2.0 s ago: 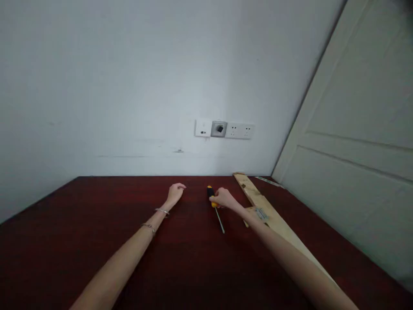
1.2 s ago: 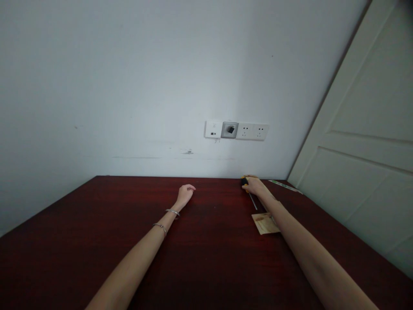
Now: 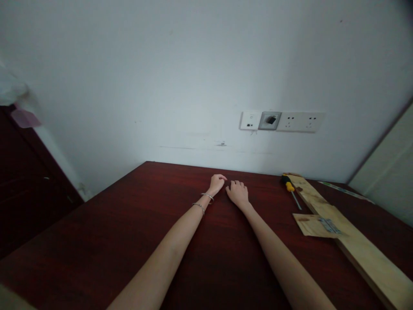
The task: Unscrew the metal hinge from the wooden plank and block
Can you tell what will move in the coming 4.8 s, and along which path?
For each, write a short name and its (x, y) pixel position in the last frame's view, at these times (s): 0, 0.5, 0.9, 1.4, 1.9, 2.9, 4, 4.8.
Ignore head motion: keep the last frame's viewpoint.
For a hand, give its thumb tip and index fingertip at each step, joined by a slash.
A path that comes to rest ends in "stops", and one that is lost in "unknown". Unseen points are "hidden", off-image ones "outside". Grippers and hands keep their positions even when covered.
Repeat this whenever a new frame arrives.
long wooden plank: (352, 234) (352, 234) (352, 234) (352, 234) (410, 258) (310, 259) (250, 238) (251, 235)
small wooden block: (312, 226) (312, 226) (312, 226) (320, 224) (322, 224) (260, 217) (221, 214) (224, 213)
metal hinge: (330, 226) (330, 226) (330, 226) (330, 226) (328, 223) (269, 213) (230, 213) (235, 214)
left hand: (222, 181)/(228, 180) (221, 181)/(227, 180) (231, 178)/(237, 177) (307, 232)/(304, 213) (316, 237)/(315, 218) (253, 229)/(257, 205) (216, 226)/(226, 207) (218, 226)/(228, 207)
right hand: (228, 186)/(231, 184) (229, 186)/(232, 184) (283, 205)/(286, 193) (371, 280)/(395, 261) (373, 274)/(390, 256) (297, 265)/(314, 251) (246, 253)/(262, 251) (247, 253)/(267, 237)

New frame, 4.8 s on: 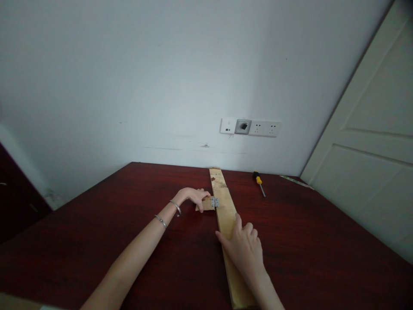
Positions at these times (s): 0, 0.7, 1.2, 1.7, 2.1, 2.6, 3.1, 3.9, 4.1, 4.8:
black and yellow screwdriver: (259, 181) (259, 181) (259, 181) (259, 181) (259, 181) (258, 178) (247, 169) (238, 189) (235, 193) (229, 164)
left hand: (201, 215)/(210, 199) (201, 214)/(211, 199) (201, 216)/(211, 198) (204, 217)/(212, 193) (214, 204)/(209, 187) unknown
right hand: (223, 230)/(238, 217) (226, 195)/(222, 195) (223, 195)/(219, 194) (239, 184)/(235, 178) (253, 181)/(262, 180) (255, 181)/(259, 180) (248, 167)/(244, 172) (239, 186)/(238, 190) (237, 188)/(235, 191) (226, 162)/(228, 162)

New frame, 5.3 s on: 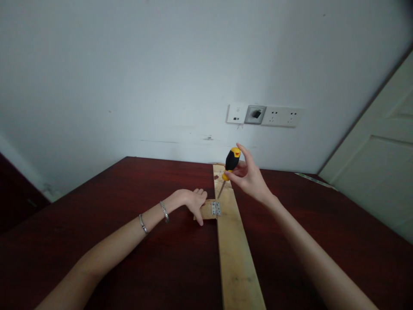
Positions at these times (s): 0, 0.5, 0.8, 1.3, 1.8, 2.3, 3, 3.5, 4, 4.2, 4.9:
right hand: (226, 173)/(237, 145) (227, 175)/(235, 148) (226, 176)/(234, 149) (226, 176)/(234, 149) (229, 176)/(233, 149) (225, 172)/(223, 153) (218, 168)/(217, 151) (222, 169)/(218, 153) (221, 170)/(219, 154) (226, 168)/(220, 151) (221, 168)/(218, 154)

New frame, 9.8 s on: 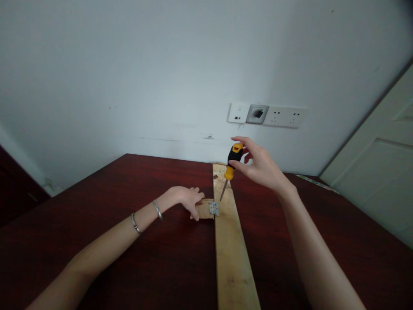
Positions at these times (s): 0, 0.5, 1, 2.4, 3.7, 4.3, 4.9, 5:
black and yellow screwdriver: (230, 172) (241, 170) (242, 172) (233, 180) (232, 181) (232, 181) (239, 177) (238, 178)
left hand: (197, 224)/(203, 201) (218, 206)/(218, 207) (221, 205)/(219, 207) (217, 204)/(215, 207) (217, 205)/(215, 207) (218, 202)/(218, 203) stops
right hand: (233, 161)/(230, 141) (243, 158)/(242, 140) (244, 160)/(241, 144) (238, 169)/(239, 160) (237, 171)/(236, 161) (237, 170)/(237, 161) (247, 166)/(247, 156) (246, 167)/(246, 156)

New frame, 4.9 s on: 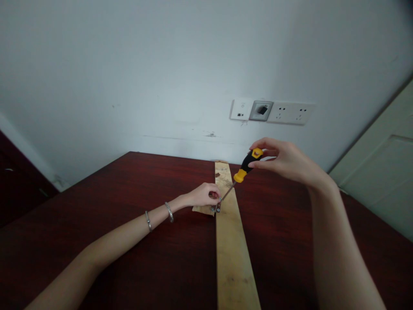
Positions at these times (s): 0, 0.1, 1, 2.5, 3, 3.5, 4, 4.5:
black and yellow screwdriver: (241, 175) (239, 176) (252, 177) (230, 196) stops
right hand: (249, 164)/(250, 153) (248, 164)/(248, 154) (258, 160)/(257, 152) (228, 178)/(227, 173) (225, 196)/(220, 193) (223, 201)/(219, 200) stops

